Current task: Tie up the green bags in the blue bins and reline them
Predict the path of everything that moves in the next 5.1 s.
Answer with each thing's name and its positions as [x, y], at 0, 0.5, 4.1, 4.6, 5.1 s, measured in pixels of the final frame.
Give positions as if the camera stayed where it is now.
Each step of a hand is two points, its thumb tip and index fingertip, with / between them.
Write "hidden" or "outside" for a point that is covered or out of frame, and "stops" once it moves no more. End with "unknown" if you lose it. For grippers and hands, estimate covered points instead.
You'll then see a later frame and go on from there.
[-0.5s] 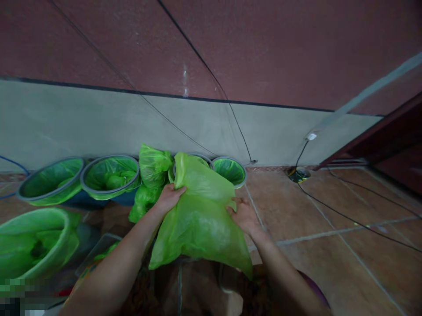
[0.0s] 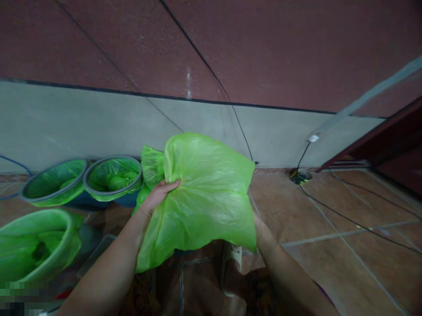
green plastic bin bag: [201, 197] [212, 204] [202, 192] [203, 181] [171, 220]
left hand: [183, 184]/[184, 182] [175, 187]/[173, 183] [167, 192]/[167, 188] unknown

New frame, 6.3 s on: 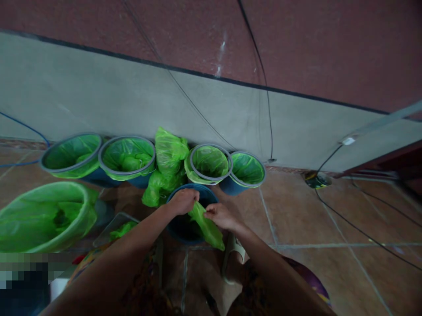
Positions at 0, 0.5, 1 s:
green plastic bin bag: [206, 224] [203, 211] [196, 227]
left hand: [193, 200]/[199, 202] [175, 214]/[173, 209] [156, 233]/[161, 226]
right hand: [204, 215]/[204, 218] [224, 196]/[222, 198] [225, 214]/[224, 210]

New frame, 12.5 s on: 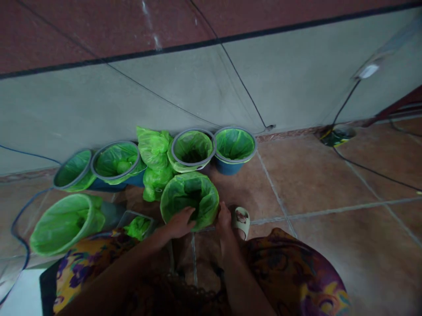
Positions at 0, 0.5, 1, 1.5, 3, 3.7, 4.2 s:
left hand: [193, 223]/[196, 210] [202, 204]/[203, 204] [198, 209]/[199, 209] [192, 205]/[194, 206] [205, 185]/[209, 183] [211, 215]/[210, 206] [206, 215]/[208, 218]
right hand: [221, 203]/[215, 206] [217, 206]/[216, 204] [221, 200]/[221, 201] [220, 203]/[219, 205] [211, 204]/[213, 197] [222, 200]/[219, 199] unknown

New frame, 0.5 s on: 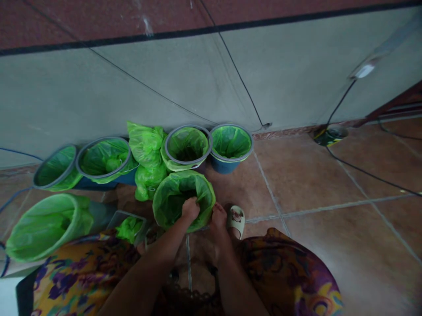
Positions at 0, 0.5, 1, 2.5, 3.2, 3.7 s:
left hand: [197, 204]/[198, 204] [193, 208]/[194, 208] [187, 204]/[189, 206] [201, 184]/[204, 182] [206, 216]/[206, 206] [201, 215]/[203, 218]

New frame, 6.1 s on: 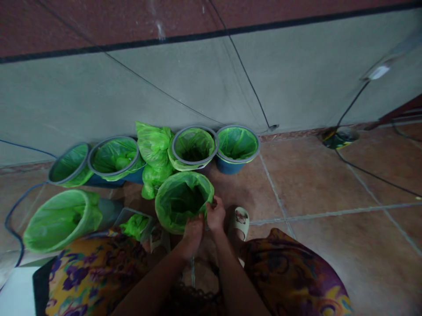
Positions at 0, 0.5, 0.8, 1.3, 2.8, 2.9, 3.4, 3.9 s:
grey plastic bin rim ring: [194, 146] [194, 146] [194, 146] [194, 146] [209, 198] [201, 205] [195, 205] [191, 201]
right hand: [210, 204]/[212, 198] [227, 200]/[223, 201] [215, 198]/[216, 194] [224, 194]/[224, 192] [233, 194]/[234, 197] [231, 199]/[232, 202] [222, 198]/[226, 201] [218, 190]/[221, 190]

